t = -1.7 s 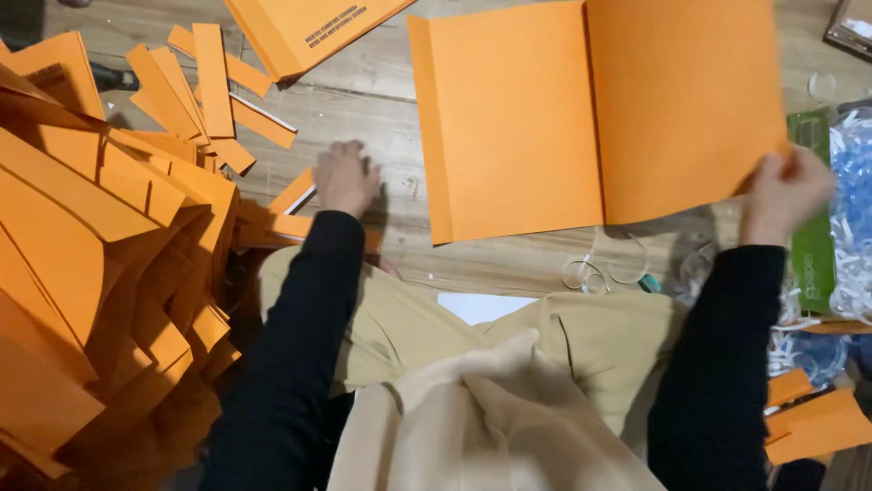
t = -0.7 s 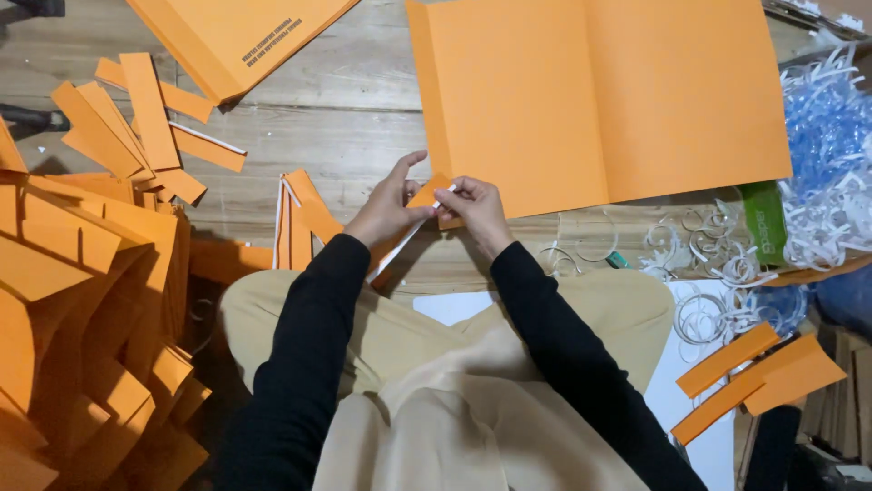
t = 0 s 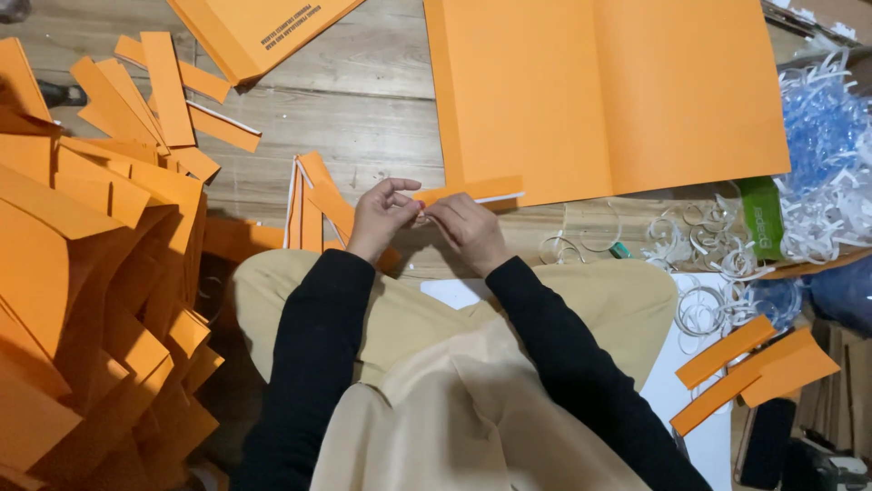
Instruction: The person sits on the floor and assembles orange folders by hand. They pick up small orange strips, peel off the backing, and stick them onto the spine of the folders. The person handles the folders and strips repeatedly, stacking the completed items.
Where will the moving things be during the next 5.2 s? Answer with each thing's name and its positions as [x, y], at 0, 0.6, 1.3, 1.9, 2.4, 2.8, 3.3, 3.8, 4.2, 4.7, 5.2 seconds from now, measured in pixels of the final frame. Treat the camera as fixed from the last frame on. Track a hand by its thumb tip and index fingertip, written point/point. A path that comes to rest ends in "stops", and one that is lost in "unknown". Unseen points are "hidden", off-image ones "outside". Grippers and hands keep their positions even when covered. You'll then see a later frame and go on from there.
orange adhesive strip: [466, 195] [453, 195] [443, 148] [361, 55] stops
orange adhesive strip: [341, 211] [341, 211] [341, 211] [341, 211] [349, 208] [405, 214] [439, 209] [434, 212] [433, 207] [430, 207] [440, 173]
white tape backing: hidden hidden [485, 148] [656, 205] [628, 200] hidden hidden hidden hidden hidden hidden
left hand: [420, 203]/[415, 183] [417, 203]/[411, 189] [386, 183]/[379, 169] [337, 113]/[324, 110] [272, 178]/[261, 170] [345, 187]/[365, 191] [392, 218]/[389, 209] [401, 223]/[397, 215] [400, 218]/[396, 212] [399, 214]/[396, 208] [383, 207]/[380, 202]
right hand: [431, 213]/[428, 210] [423, 213]/[425, 213] [524, 157]/[525, 160] [675, 217]/[669, 219] [374, 255]/[392, 234] [457, 214]/[456, 213] [463, 223]/[465, 211] [408, 231]/[411, 229] [404, 228]/[409, 223] [408, 225]/[410, 225] [546, 174]/[551, 176]

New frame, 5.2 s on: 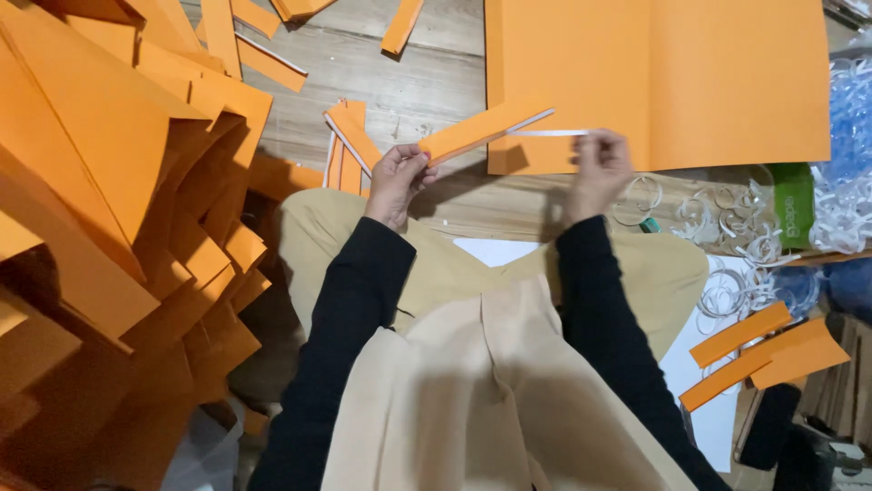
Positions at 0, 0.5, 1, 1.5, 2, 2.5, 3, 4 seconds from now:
orange adhesive strip: [486, 125] [431, 72] [446, 28] stops
orange adhesive strip: [356, 142] [356, 142] [356, 142] [340, 134] [512, 196] [489, 175] [534, 174] [493, 175]
white tape backing: [548, 132] [741, 198] [716, 194] hidden hidden hidden hidden hidden
left hand: [425, 156]/[421, 152] [409, 113]/[408, 113] [394, 80]/[378, 76] [343, 152]/[314, 136] [496, 202]/[497, 190] [498, 194]/[491, 179] [470, 182]/[473, 173] [454, 184]/[453, 181]
right hand: [590, 136]/[596, 138] [738, 201]/[761, 207] [696, 194]/[710, 186] [729, 231]/[745, 227] [545, 199]/[559, 173] [518, 198]/[521, 197] [509, 185]/[505, 191] [466, 192]/[467, 192]

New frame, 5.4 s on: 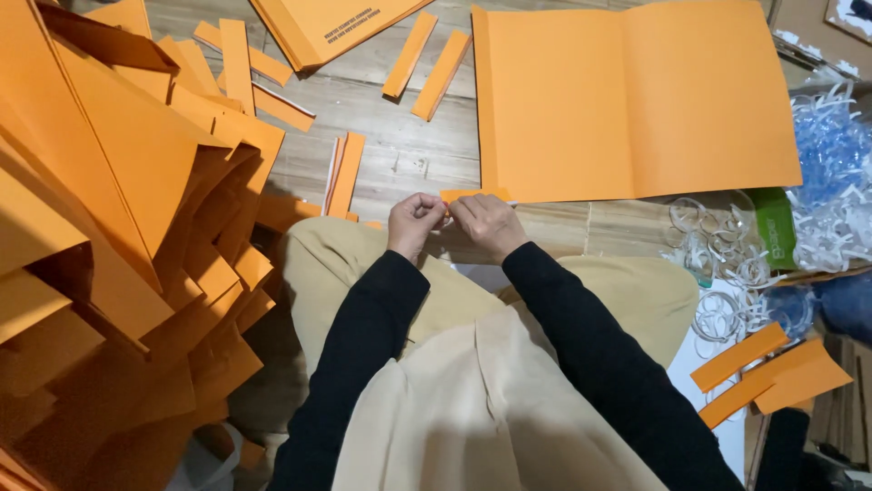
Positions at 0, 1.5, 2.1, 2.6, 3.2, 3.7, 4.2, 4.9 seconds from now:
orange adhesive strip: [476, 198] [471, 195] [474, 163] [365, 59] [358, 75] stops
orange adhesive strip: [347, 176] [347, 176] [347, 176] [347, 176] [347, 176] [309, 121] [495, 241] [517, 196]
white tape backing: hidden hidden [534, 168] [718, 214] [746, 241] [764, 267] hidden hidden
left hand: [445, 205]/[443, 202] [445, 202]/[443, 200] [422, 192]/[418, 191] [341, 114]/[341, 113] [324, 130]/[316, 126] [299, 154]/[294, 144] [498, 234]/[508, 212] [456, 209]/[454, 205]
right hand: [453, 208]/[456, 209] [453, 209]/[456, 207] [569, 171]/[573, 173] [726, 229]/[728, 235] [750, 252]/[762, 250] [752, 268]/[772, 263] [499, 240]/[501, 250] [496, 202]/[494, 216]

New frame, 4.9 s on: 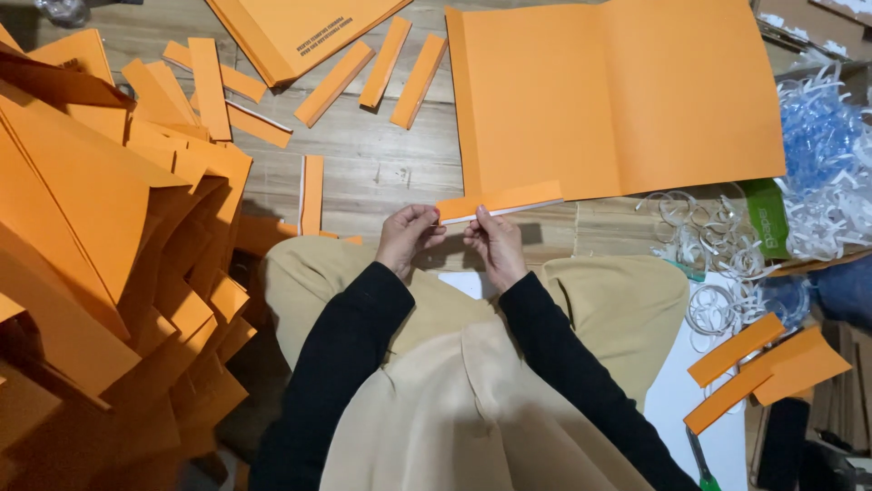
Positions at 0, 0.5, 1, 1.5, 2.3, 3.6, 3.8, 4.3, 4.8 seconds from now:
orange adhesive strip: [499, 202] [479, 203] [468, 210] [449, 215] [460, 213] [452, 217] [461, 212] [476, 216] [503, 226]
left hand: [438, 217]/[436, 213] [433, 217]/[430, 215] [436, 221]/[436, 218] [437, 218]/[435, 217] [434, 218]/[431, 220] [437, 223]/[435, 220] [436, 221]/[435, 218] [438, 222]/[436, 220] [461, 235]/[457, 231]
right hand: [480, 207]/[478, 221] [462, 228]/[462, 219] [446, 228]/[447, 227] [446, 223]/[445, 225] [443, 239]/[437, 231] [444, 231]/[446, 229] [452, 225]/[450, 223] [451, 229]/[449, 220] [467, 232]/[473, 228]

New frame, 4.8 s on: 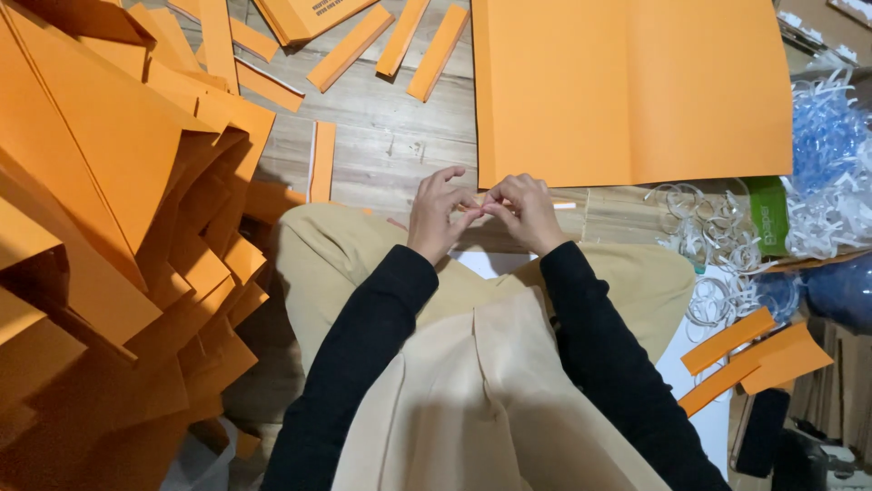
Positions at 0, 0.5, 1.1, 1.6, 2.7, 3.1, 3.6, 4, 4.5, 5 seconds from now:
orange adhesive strip: [516, 206] [518, 197] [487, 204] [483, 204] [479, 199] [488, 207] [514, 206] [512, 202] [502, 208] [499, 203]
left hand: [479, 211]/[474, 206] [475, 209]/[469, 206] [470, 194]/[469, 193] [467, 194]/[471, 192] [463, 192]/[466, 191] [463, 191]/[466, 190] [469, 199]/[470, 198] [472, 200]/[474, 195] [467, 200]/[467, 198] [467, 199]/[466, 198]
right hand: [483, 209]/[489, 205] [490, 203]/[497, 201] [483, 198]/[482, 193] [478, 191]/[477, 191] [477, 188]/[474, 188] [480, 194]/[480, 194] [476, 200]/[484, 198] [482, 197]/[488, 195] [479, 195]/[480, 193] [475, 196]/[479, 194]

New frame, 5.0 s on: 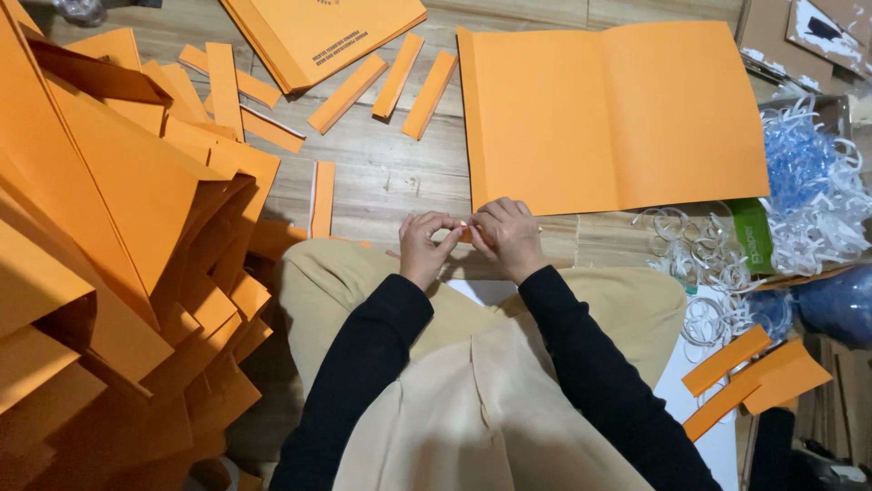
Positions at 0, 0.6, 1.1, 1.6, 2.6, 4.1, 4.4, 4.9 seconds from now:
orange adhesive strip: [493, 232] [499, 227] [503, 211] [472, 208] [351, 176] [352, 190] stops
orange adhesive strip: [322, 200] [322, 200] [322, 200] [322, 200] [319, 127] [490, 209] [479, 230] [467, 222]
white tape backing: hidden hidden [784, 287] [789, 313] hidden hidden hidden hidden
left hand: [462, 229]/[462, 228] [464, 228]/[463, 225] [448, 214]/[447, 212] [411, 204]/[407, 193] [329, 135]/[321, 131] [439, 225]/[435, 226] [443, 234]/[444, 234] [435, 227]/[436, 226]
right hand: [471, 225]/[474, 224] [480, 220]/[483, 219] [784, 297]/[779, 301] [516, 223]/[514, 216] [403, 209]/[388, 184] [457, 243]/[458, 238] [451, 244]/[452, 242] [445, 236]/[447, 238]

